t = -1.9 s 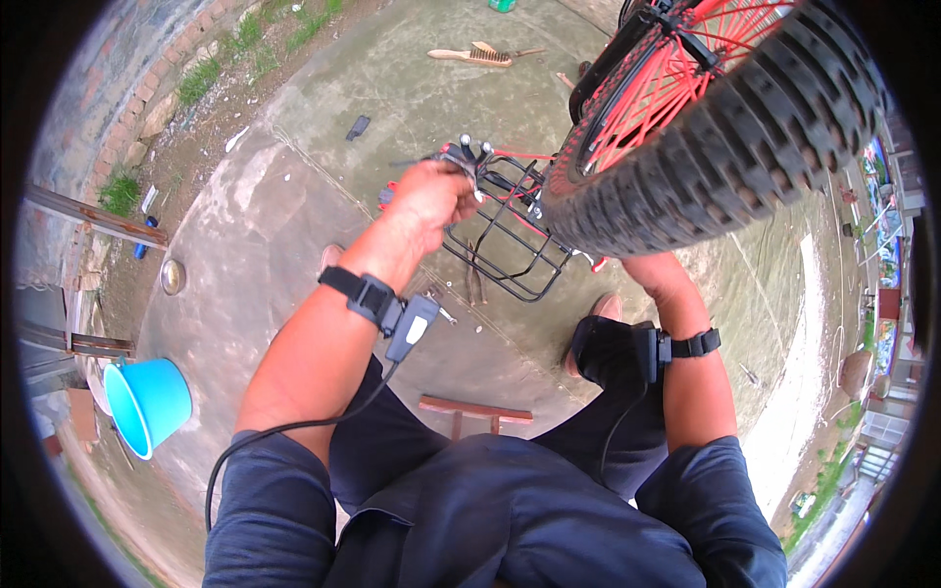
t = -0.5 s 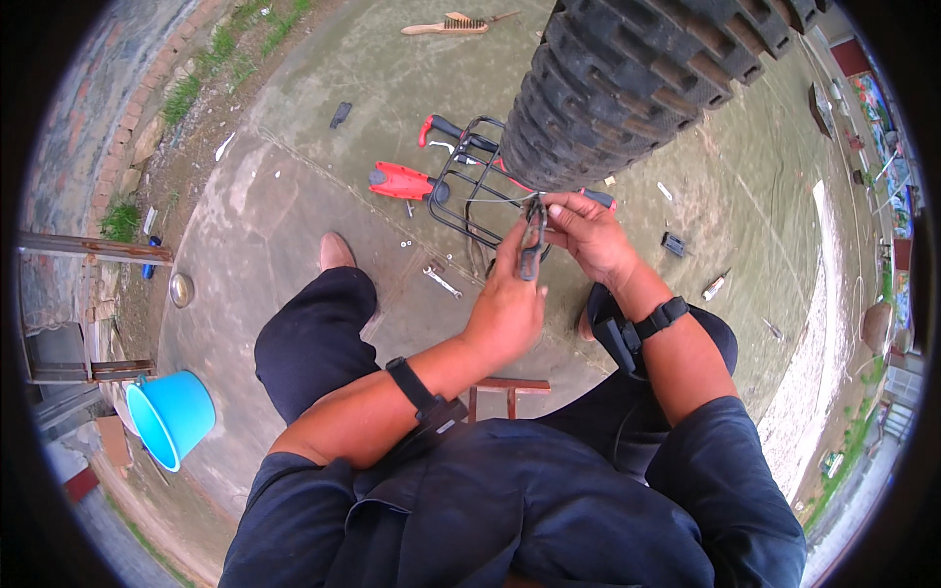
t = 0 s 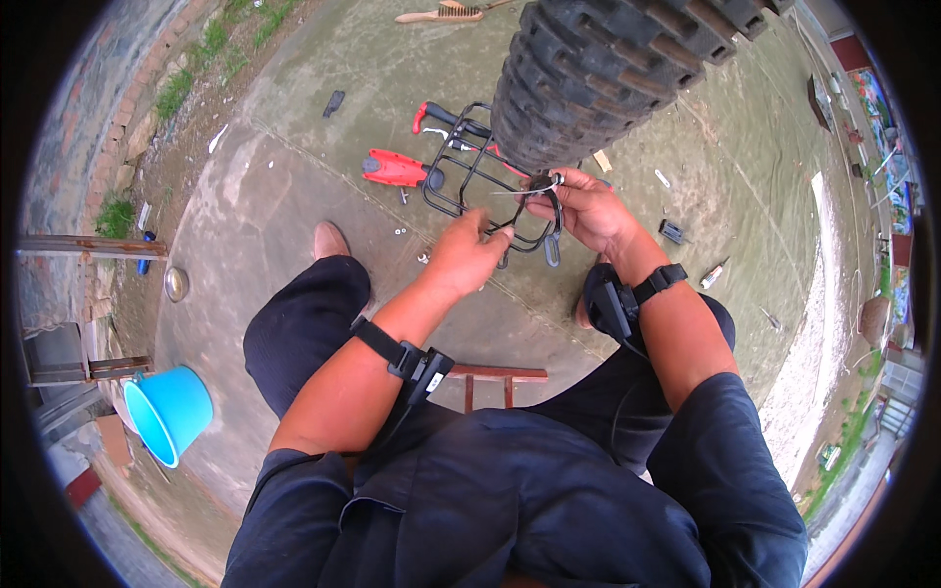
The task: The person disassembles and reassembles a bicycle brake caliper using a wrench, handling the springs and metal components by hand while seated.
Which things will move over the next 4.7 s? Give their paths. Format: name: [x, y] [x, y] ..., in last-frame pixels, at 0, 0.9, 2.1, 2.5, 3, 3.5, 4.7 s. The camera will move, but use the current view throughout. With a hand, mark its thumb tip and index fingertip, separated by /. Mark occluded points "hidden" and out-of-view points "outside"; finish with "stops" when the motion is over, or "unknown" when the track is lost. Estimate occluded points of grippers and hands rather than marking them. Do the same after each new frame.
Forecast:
metal bicycle brake caliper: [538, 206] [537, 213] [529, 196] [519, 194] [515, 195] stops
left hand: [497, 230]/[487, 213] [514, 250]/[515, 235] [479, 205]/[489, 207] [500, 212]/[505, 202] [495, 213]/[502, 207] [491, 210]/[498, 204] [492, 203]/[497, 202]
right hand: [551, 188]/[538, 178] [546, 201]/[538, 193] [550, 199]/[529, 172] [544, 198]/[525, 174] [548, 194]/[530, 189] [543, 217]/[526, 208] [555, 197]/[545, 202]

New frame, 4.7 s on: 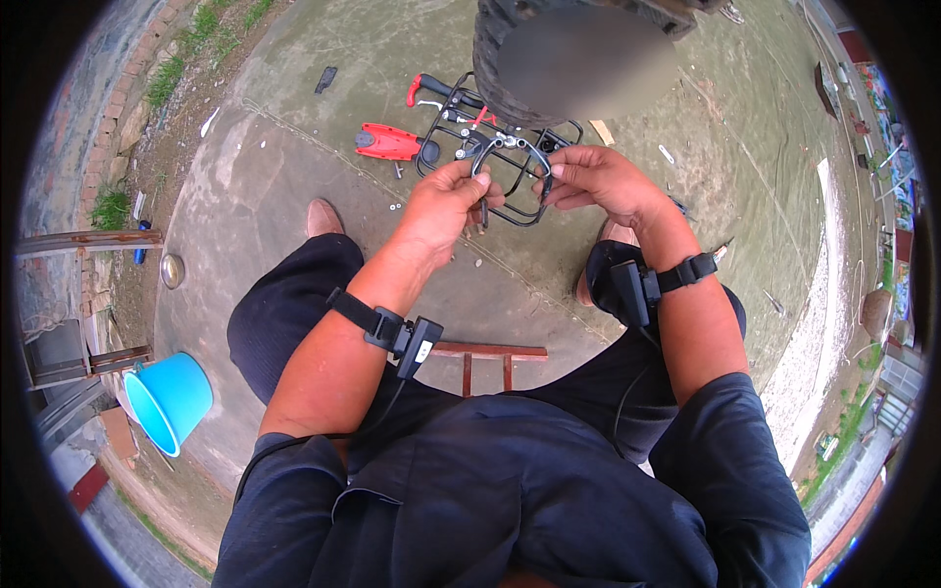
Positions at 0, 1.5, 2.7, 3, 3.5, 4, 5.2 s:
metal bicycle brake caliper: [509, 159] [509, 158] [520, 165] [510, 166] [544, 171] [560, 167] [490, 181]
right hand: [554, 167]/[542, 173] [551, 161]/[544, 172] [551, 164]/[536, 158] [541, 172]/[528, 158] [561, 132]/[547, 140] [569, 141]/[541, 157] [534, 157]/[519, 165]

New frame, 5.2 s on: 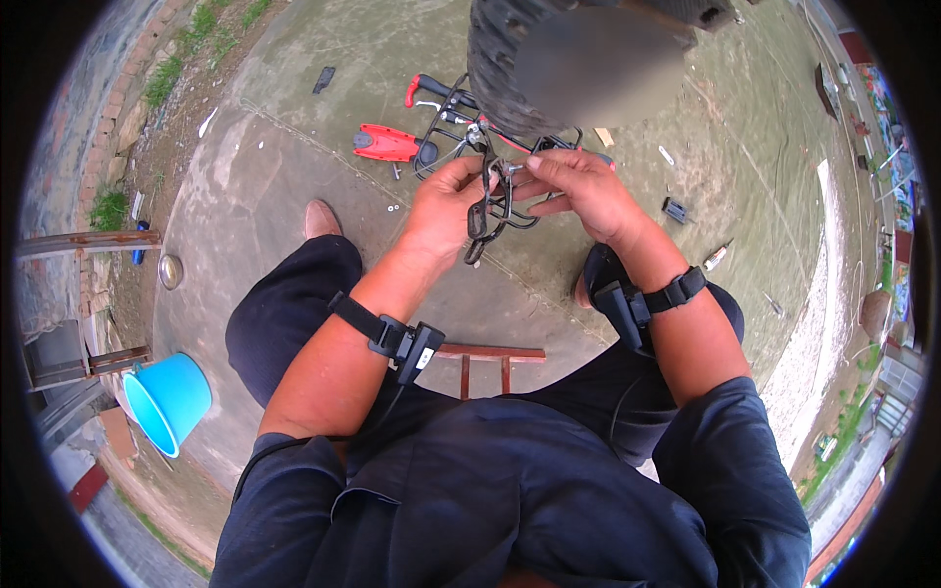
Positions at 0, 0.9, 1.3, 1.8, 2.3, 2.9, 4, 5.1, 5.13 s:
right hand: [532, 160]/[517, 168] [526, 166]/[519, 162] [521, 176]/[513, 163] [520, 177]/[511, 163] [521, 173]/[514, 166] [526, 176]/[512, 162] [527, 176]/[516, 176] [515, 172]/[516, 169] [517, 171]/[517, 168]

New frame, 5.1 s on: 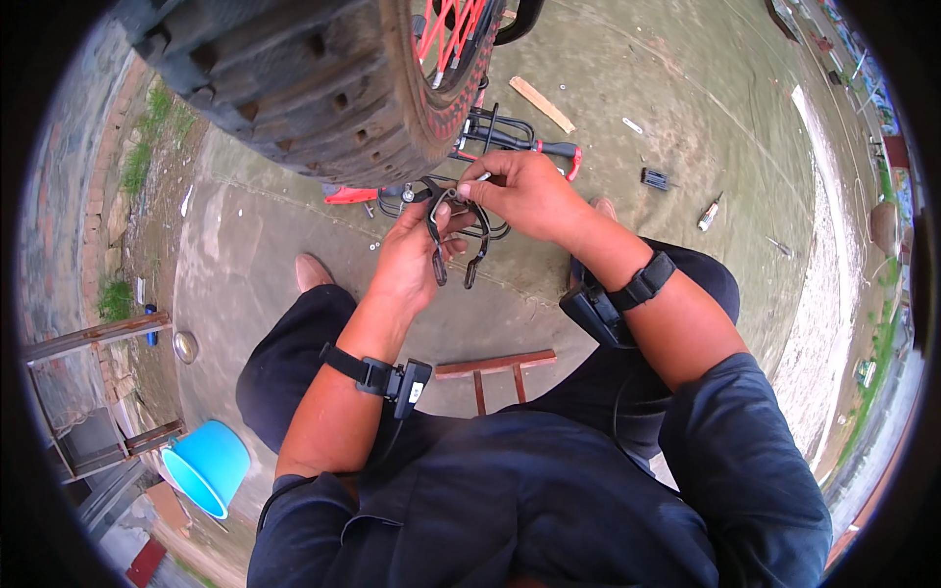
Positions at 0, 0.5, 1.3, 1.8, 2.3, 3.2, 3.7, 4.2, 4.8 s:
metal bicycle brake caliper: [456, 213] [457, 215] [457, 215] [458, 215] [460, 214] [451, 215] [445, 201] [438, 202] [430, 198]
left hand: [445, 204]/[454, 193] [433, 197]/[470, 187] [442, 202]/[464, 183] [442, 201]/[462, 183] [446, 202]/[463, 185] [435, 200]/[456, 183] [410, 189]/[457, 174] [401, 190]/[452, 175] [376, 194]/[429, 178]
right hand: [464, 191]/[466, 187] [474, 189]/[470, 184] [487, 196]/[481, 186] [488, 188]/[486, 187] [487, 188]/[489, 188] [570, 182]/[546, 181] [787, 511]/[787, 548] [839, 480]/[825, 515] [720, 55]/[711, 57]

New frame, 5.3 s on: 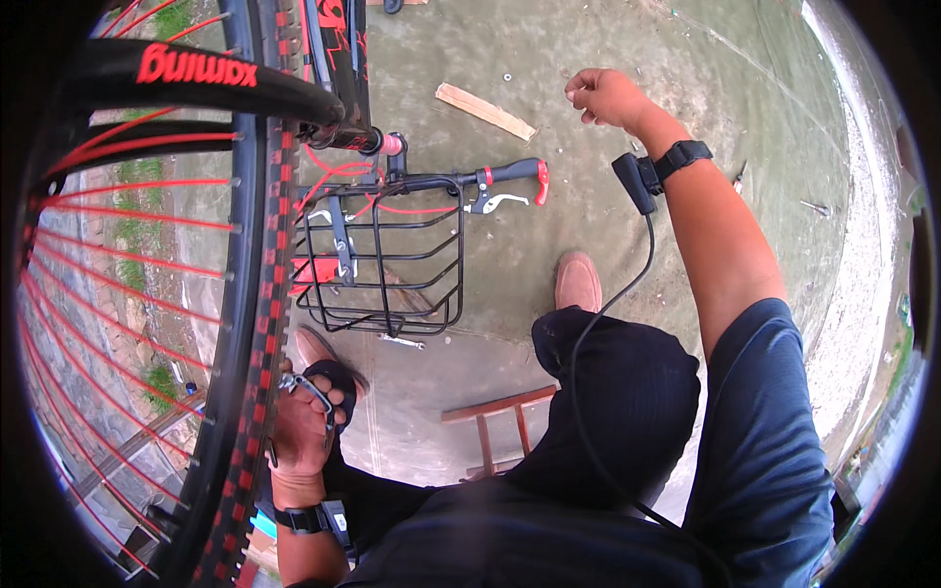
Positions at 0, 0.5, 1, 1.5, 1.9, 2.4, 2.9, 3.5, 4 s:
metal bicycle brake caliper: [304, 392] [301, 393] [308, 407] [306, 392] [311, 385] [340, 390] [355, 381] [348, 392] [346, 392]
small metal washer: [507, 76] [507, 76] [528, 91] [549, 105] [620, 70] [465, 318] [380, 395] [364, 389] [355, 398]
left hand: [255, 410]/[289, 362] [253, 397]/[281, 367] [263, 395]/[305, 389] [260, 379]/[300, 378] [260, 414]/[304, 349] [299, 399]/[353, 356] [322, 384]/[374, 354] [311, 389]/[377, 371] [305, 392]/[374, 372]
right hand: [570, 97]/[569, 99] [536, 107]/[526, 91] [520, 88]/[515, 81] [550, 108]/[554, 105] [620, 70]/[621, 82] [498, 265]/[488, 239] [406, 371]/[392, 353] [385, 367]/[376, 354] [379, 375]/[370, 367]

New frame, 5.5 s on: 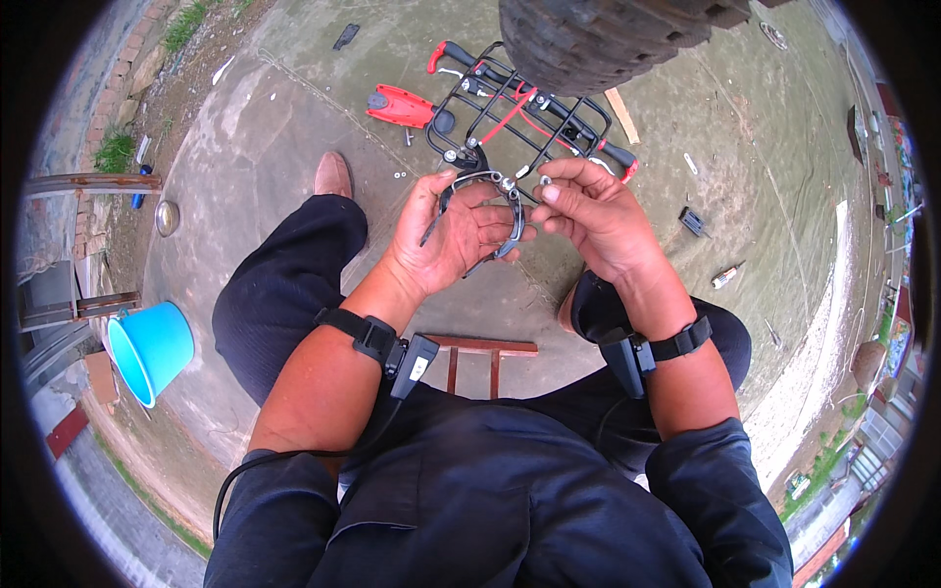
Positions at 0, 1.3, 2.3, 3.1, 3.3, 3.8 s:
left hand: [448, 164]/[521, 190] [457, 167]/[524, 196] [468, 172]/[526, 198] stops
right hand: [553, 188]/[541, 171] [544, 193]/[538, 168] [529, 204]/[527, 183] stops

